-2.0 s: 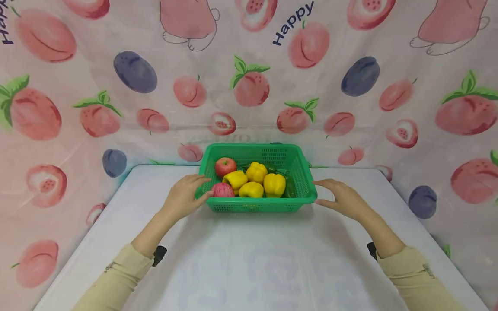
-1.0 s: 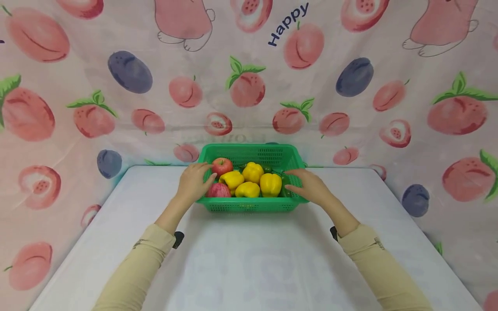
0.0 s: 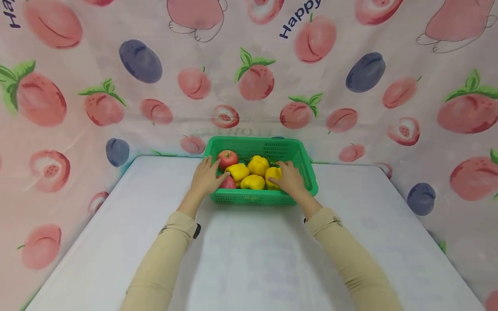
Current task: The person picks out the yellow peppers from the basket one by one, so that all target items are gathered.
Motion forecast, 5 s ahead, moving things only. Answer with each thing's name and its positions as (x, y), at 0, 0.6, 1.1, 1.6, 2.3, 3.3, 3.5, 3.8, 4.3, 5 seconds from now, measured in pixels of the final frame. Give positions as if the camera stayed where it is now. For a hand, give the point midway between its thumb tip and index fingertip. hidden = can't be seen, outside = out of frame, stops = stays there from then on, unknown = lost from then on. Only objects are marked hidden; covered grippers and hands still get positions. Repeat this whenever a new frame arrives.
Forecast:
yellow bell pepper: (274, 178) (273, 177) (274, 180) (276, 173) (275, 169) (288, 155) (292, 154) (300, 151) (317, 153) (321, 164)
right hand: (273, 171) (270, 173) (273, 175) (273, 170) (272, 167) (287, 151) (291, 150) (300, 148) (317, 150) (321, 160)

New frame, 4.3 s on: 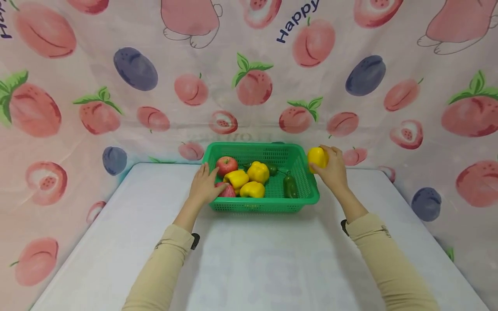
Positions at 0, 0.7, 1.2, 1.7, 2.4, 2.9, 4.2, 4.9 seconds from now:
yellow bell pepper: (317, 159) (321, 169) (319, 176) (318, 179) (320, 178) stops
right hand: (318, 155) (322, 165) (320, 172) (320, 174) (322, 171) (316, 159) (255, 185) (253, 187)

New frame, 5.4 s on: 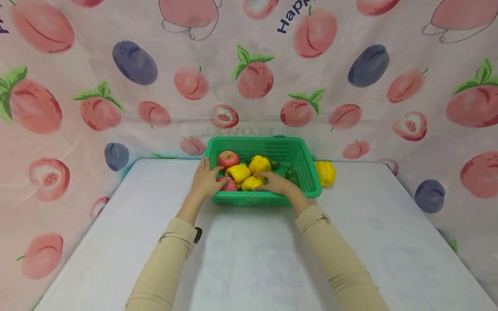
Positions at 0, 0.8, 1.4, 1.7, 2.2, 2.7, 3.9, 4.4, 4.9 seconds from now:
yellow bell pepper: (253, 184) (254, 184) (254, 183) (256, 183) (262, 174) (261, 172) (264, 166) (272, 167) (282, 171)
right hand: (255, 181) (259, 182) (260, 182) (260, 183) (261, 171) (262, 169) (265, 166) (272, 166) (281, 169)

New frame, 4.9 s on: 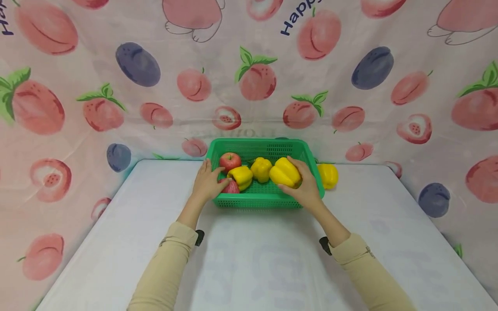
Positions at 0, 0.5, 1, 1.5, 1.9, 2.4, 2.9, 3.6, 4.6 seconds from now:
yellow bell pepper: (285, 174) (297, 174) (313, 173) (326, 174) (335, 173) (343, 172) (349, 167) (351, 169) (352, 174)
right hand: (284, 171) (298, 171) (314, 170) (327, 170) (337, 168) (345, 166) (351, 162) (354, 164) (356, 169)

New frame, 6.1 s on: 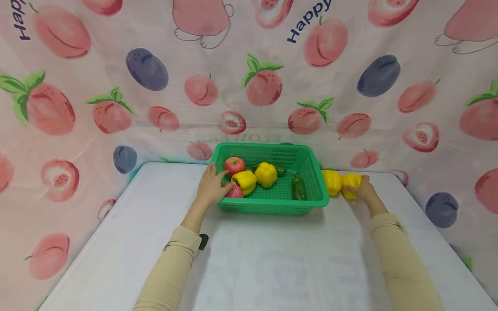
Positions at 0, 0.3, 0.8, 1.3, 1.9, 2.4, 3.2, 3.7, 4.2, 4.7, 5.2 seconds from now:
right hand: (357, 181) (356, 179) (356, 178) (354, 171) (337, 157) (321, 149) (295, 141) (278, 144) (267, 154) (265, 157) (262, 165)

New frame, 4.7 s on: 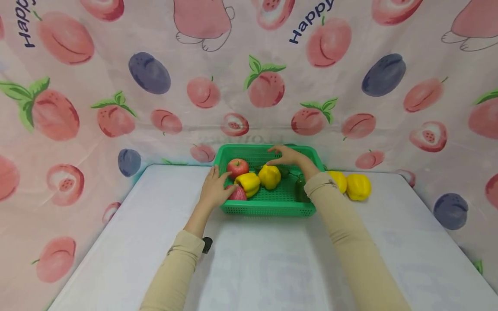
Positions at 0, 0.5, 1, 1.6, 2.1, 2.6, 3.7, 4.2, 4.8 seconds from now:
yellow bell pepper: (270, 177) (269, 177) (269, 177) (271, 176) (274, 169) (278, 161) (295, 166) (310, 175) (332, 181)
right hand: (268, 158) (265, 167) (263, 174) (267, 172) (269, 166) (278, 155) (298, 160) (313, 171) (332, 175)

